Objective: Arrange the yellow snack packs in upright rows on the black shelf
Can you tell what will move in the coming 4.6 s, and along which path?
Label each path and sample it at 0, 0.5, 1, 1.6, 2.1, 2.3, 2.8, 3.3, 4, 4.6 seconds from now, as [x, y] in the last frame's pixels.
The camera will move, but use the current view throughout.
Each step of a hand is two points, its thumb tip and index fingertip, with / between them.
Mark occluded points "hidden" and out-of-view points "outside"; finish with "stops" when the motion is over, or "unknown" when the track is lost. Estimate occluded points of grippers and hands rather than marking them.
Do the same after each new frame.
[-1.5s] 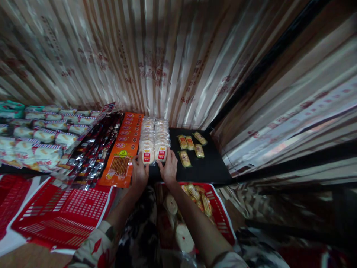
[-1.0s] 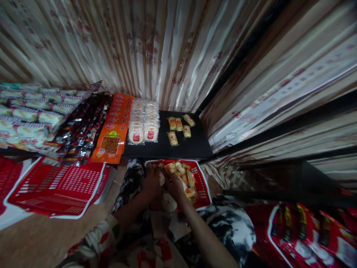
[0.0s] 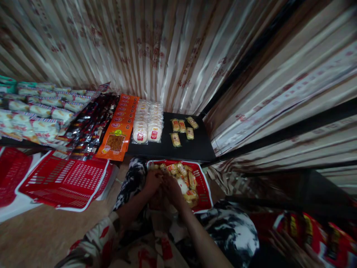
round white rice cracker pack with red label: hidden [163, 165] [158, 156] [156, 140] [156, 137] stops
left hand: [159, 178]/[163, 176] [159, 165]/[162, 163] [153, 158]/[154, 155] [152, 151]/[153, 143] [153, 151]/[156, 143] [152, 151]/[155, 143] [157, 164]/[162, 161] [161, 197]/[161, 183] [161, 194]/[160, 179] [163, 173]/[160, 174]
right hand: [164, 184]/[162, 178] [167, 167]/[164, 163] [162, 161]/[162, 158] [159, 141]/[159, 141] [160, 139]/[160, 140] [159, 139]/[160, 137] [166, 150]/[166, 147] [162, 184]/[160, 185] [162, 177]/[159, 175] [168, 167]/[166, 167]

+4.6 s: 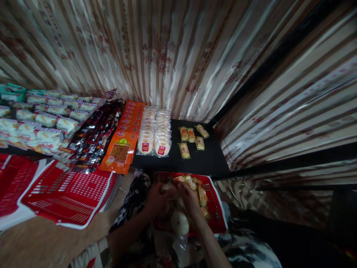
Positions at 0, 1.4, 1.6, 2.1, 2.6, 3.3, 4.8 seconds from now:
round white rice cracker pack with red label: [168, 189] [146, 152] [144, 150] [145, 149] stops
left hand: [171, 190]/[167, 191] [143, 170]/[140, 156] [143, 169]/[142, 156] [145, 169]/[144, 155] [145, 169]/[144, 155] [135, 168]/[140, 160] [134, 150]/[133, 140]
right hand: [177, 184]/[174, 182] [150, 153]/[153, 151] [150, 151]/[153, 148] [151, 151]/[153, 145] [150, 154]/[151, 146] [153, 162]/[149, 156] [125, 130]/[128, 124]

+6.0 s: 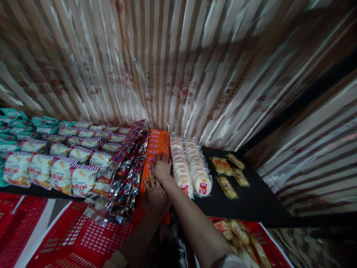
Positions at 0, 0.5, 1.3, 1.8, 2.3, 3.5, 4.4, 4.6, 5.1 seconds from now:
left hand: [172, 186]/[165, 171] [172, 186]/[165, 172] [171, 187]/[165, 173] [168, 187]/[164, 173] [168, 187]/[164, 175] [166, 184]/[162, 173] [214, 202]/[215, 187] [218, 201]/[215, 184] [206, 196]/[209, 184]
right hand: [154, 162]/[157, 154] [152, 157]/[157, 150] [151, 156]/[157, 148] [150, 156]/[157, 147] [151, 155]/[157, 147] [210, 154]/[207, 152] [211, 148]/[204, 146] [207, 147]/[201, 144] [206, 146]/[198, 144]

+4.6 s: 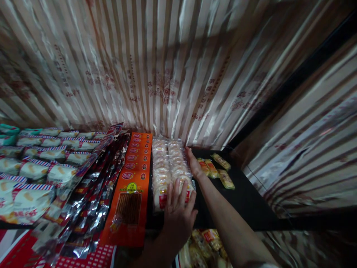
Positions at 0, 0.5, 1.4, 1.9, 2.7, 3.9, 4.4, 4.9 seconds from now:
small yellow snack pack: [212, 190] [212, 190] [212, 190] [212, 190] [212, 190] [218, 193] stops
left hand: [199, 211]/[196, 191] [188, 205]/[190, 191] [185, 205]/[188, 190] [182, 204]/[187, 191] [201, 243]/[209, 232] outside unknown
right hand: [190, 148]/[184, 145] [188, 148]/[181, 145] [185, 144]/[178, 142] [200, 150]/[192, 148] [225, 198]/[223, 190] [222, 201]/[224, 188] outside outside

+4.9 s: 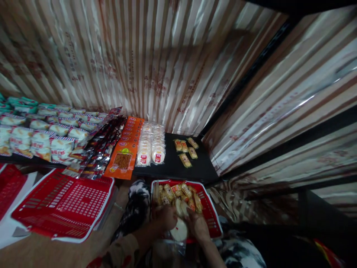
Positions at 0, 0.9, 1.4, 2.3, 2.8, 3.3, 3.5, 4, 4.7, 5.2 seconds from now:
round white rice cracker pack with red label: [181, 208] [174, 193] [168, 180] [159, 161] [159, 157] stops
right hand: [188, 216]/[186, 209] [183, 193]/[179, 187] [171, 183]/[170, 182] [163, 162]/[162, 161] [163, 163]/[164, 159] [163, 162]/[163, 159] [164, 162]/[166, 158] [187, 210]/[185, 209] [177, 210]/[178, 205] [191, 198]/[187, 192]

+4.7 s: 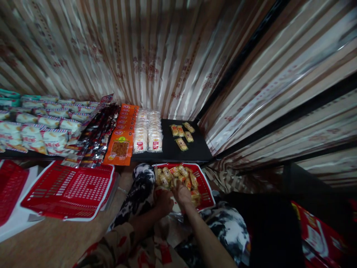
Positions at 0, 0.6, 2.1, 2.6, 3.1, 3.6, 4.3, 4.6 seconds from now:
round white rice cracker pack with red label: hidden [180, 175] [156, 152] [156, 147] [156, 146] stops
left hand: [170, 201]/[173, 198] [171, 187]/[170, 175] [152, 164]/[156, 157] [153, 162]/[157, 155] [153, 163]/[156, 154] [154, 162]/[157, 153] [140, 147]/[137, 139] [139, 146]/[139, 137]
right hand: [175, 188]/[176, 184] [188, 177]/[184, 173] [161, 151]/[159, 148] [161, 148]/[159, 142] [159, 152]/[165, 141] [158, 150]/[163, 140] [156, 149]/[160, 141] [156, 148]/[160, 140]

